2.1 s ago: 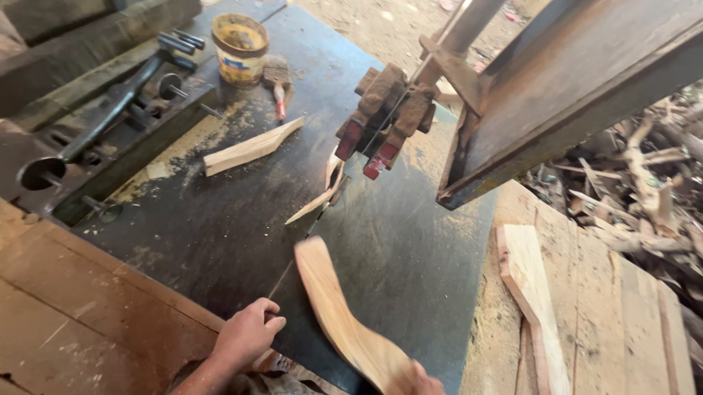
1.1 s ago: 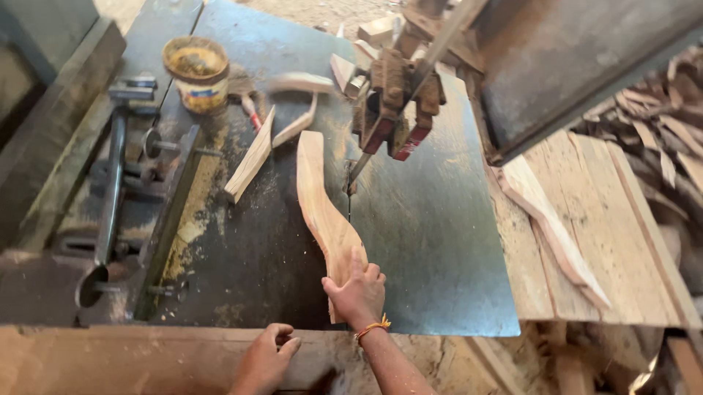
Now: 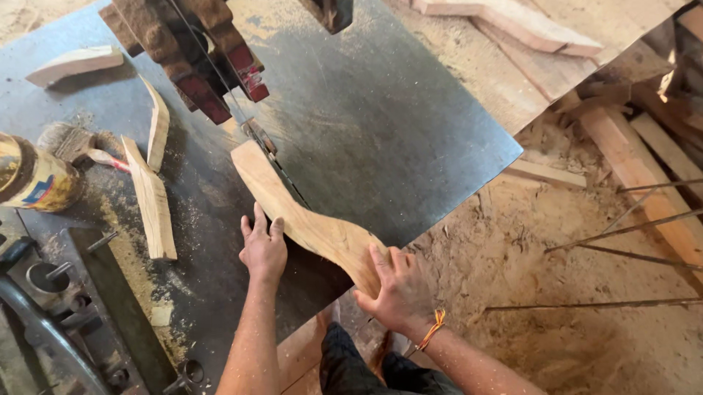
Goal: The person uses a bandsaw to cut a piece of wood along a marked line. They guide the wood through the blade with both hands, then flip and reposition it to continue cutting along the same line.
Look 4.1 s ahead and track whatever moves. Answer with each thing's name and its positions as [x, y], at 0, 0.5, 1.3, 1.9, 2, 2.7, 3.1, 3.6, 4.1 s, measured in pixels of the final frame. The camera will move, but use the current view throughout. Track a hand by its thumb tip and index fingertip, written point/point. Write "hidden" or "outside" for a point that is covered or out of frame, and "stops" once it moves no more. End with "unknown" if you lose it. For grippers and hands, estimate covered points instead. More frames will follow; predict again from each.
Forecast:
S-curved wooden piece: [308, 227] [312, 225] [315, 220] [314, 211] [314, 210] [310, 205] [309, 199] [310, 198] [304, 193]
left hand: [280, 221]/[256, 205] [238, 223]/[225, 212] [303, 227]/[264, 210] [307, 222]/[268, 207] [306, 219]/[268, 206] [307, 215]/[267, 202] [302, 209]/[263, 195] [299, 205]/[259, 191] [295, 201]/[256, 188]
right hand: [357, 296]/[376, 244] [362, 288]/[386, 232] [368, 300]/[381, 244] [378, 288]/[386, 233] [377, 285]/[385, 230] [377, 280]/[387, 226] [373, 272]/[383, 219] [369, 269]/[380, 217] [364, 267]/[375, 213]

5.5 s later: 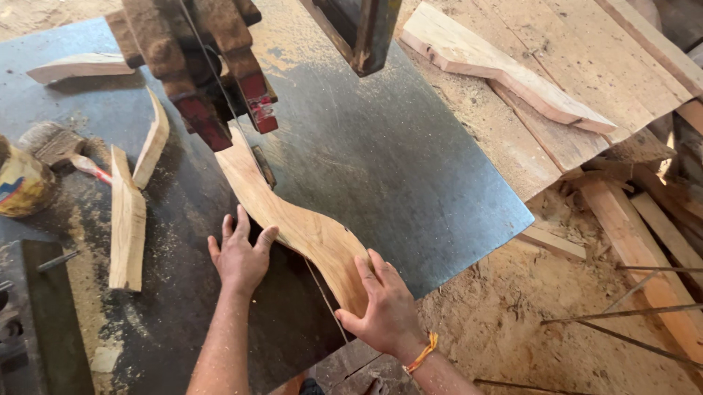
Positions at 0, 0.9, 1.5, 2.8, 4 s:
left hand: [276, 227]/[238, 207] [276, 228]/[238, 209] [274, 224]/[237, 206] [265, 215]/[232, 196] [257, 219]/[234, 197]
right hand: [341, 315]/[362, 256] [343, 314]/[363, 254] [338, 311]/[361, 250] [327, 304]/[351, 245] [325, 309]/[350, 248]

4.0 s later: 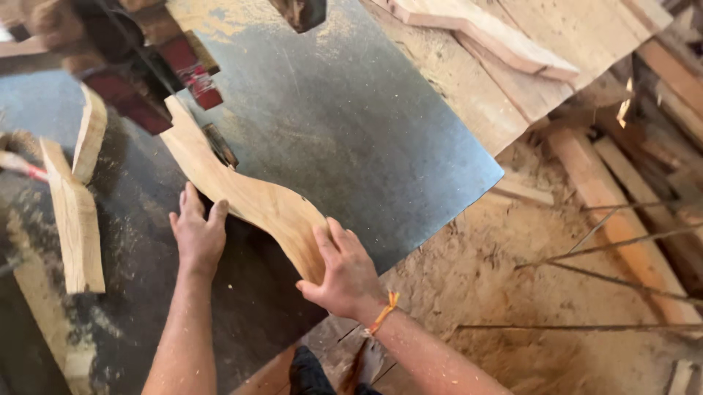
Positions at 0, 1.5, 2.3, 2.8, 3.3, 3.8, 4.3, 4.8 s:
S-curved wooden piece: [247, 197] [276, 190] [267, 182] [259, 182] [257, 181] [257, 180] [254, 178] [253, 175]
left hand: [222, 202]/[192, 182] [349, 203]/[331, 180] [340, 190]/[325, 175] [333, 193]/[322, 179] [327, 193]/[318, 179] [323, 192]/[316, 178] [322, 191]/[315, 178] [317, 186]/[311, 173]
right hand: [303, 286]/[322, 223] [336, 273]/[349, 208] [334, 266]/[330, 205] [324, 270]/[324, 207] [318, 268]/[321, 208] [312, 271]/[320, 206] [309, 267]/[313, 204] [306, 262]/[312, 202]

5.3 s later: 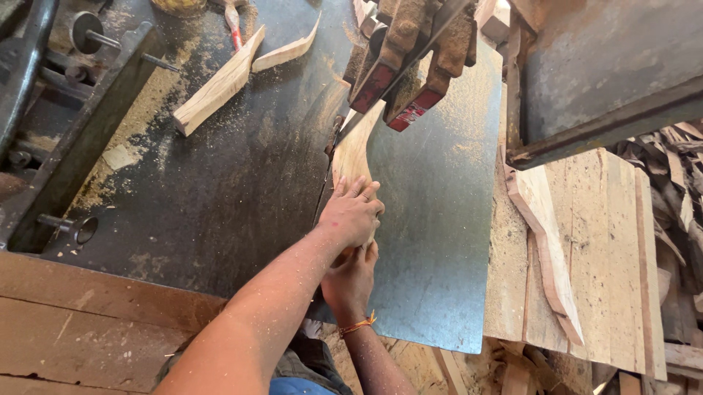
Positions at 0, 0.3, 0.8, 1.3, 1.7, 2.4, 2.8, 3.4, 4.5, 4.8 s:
S-curved wooden piece: [351, 173] [352, 174] [350, 175] [352, 173] [363, 176] [385, 201] [385, 202] [363, 174] [350, 165] [349, 164]
left hand: [377, 223]/[379, 211] [375, 219]/[381, 204] [374, 226]/[378, 211] [373, 218]/[379, 203] [324, 232]/[326, 217] [363, 267]/[345, 224] [373, 266]/[361, 229] [362, 260]/[320, 208] [321, 233]/[294, 195] [322, 230]/[295, 192]
right hand: [320, 255]/[364, 227] [325, 253]/[364, 224] [324, 260]/[358, 232] [321, 246]/[360, 222] [335, 223]/[380, 205] [371, 284]/[398, 263] [383, 281]/[399, 255] [360, 225]/[365, 195] [346, 209]/[355, 178] [347, 206]/[357, 175]

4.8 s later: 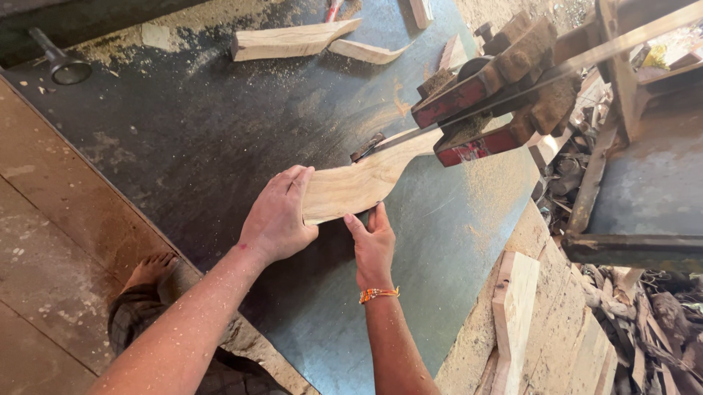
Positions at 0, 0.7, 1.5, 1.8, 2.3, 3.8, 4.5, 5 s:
S-curved wooden piece: [370, 178] [371, 178] [379, 179] [391, 205] [373, 262] hidden hidden hidden
left hand: [310, 223]/[307, 169] [315, 220]/[313, 166] [335, 228]/[330, 172] [348, 276]/[346, 222] [355, 365]/[348, 285] unknown
right hand: [348, 215]/[372, 193] [350, 211]/[375, 189] [366, 215]/[380, 193] [395, 255]/[399, 238] [381, 303]/[380, 289] [358, 281]/[369, 273] outside/[449, 394] outside

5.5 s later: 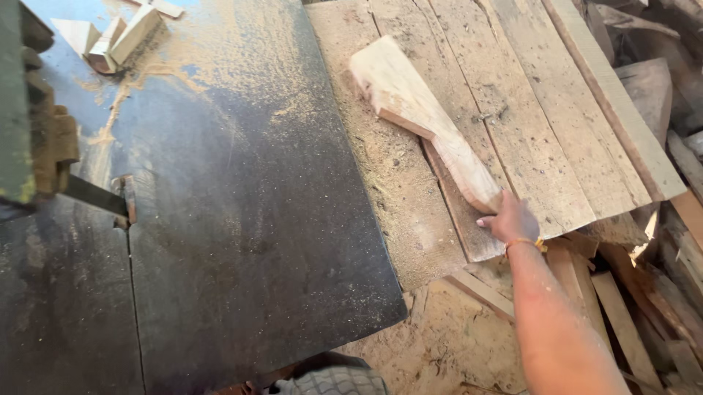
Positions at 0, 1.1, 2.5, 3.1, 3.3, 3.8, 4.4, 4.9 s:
angular wooden blank with pointed end: [434, 126] [296, 246] [238, 289] [243, 230] [236, 219] [221, 209] [225, 205] [225, 202]
left hand: [246, 391]/[232, 383] outside/[153, 381] outside/[74, 394] [88, 320]/[66, 294] [86, 298]/[65, 273] [72, 287]/[47, 266] [78, 275]/[53, 253] [76, 270]/[53, 247]
right hand: [476, 224]/[499, 202] [253, 382]/[291, 359] [261, 307]/[231, 258] [270, 247]/[250, 199] [265, 235]/[246, 185] [238, 232]/[228, 176] [235, 228]/[227, 172] [233, 224]/[226, 168]

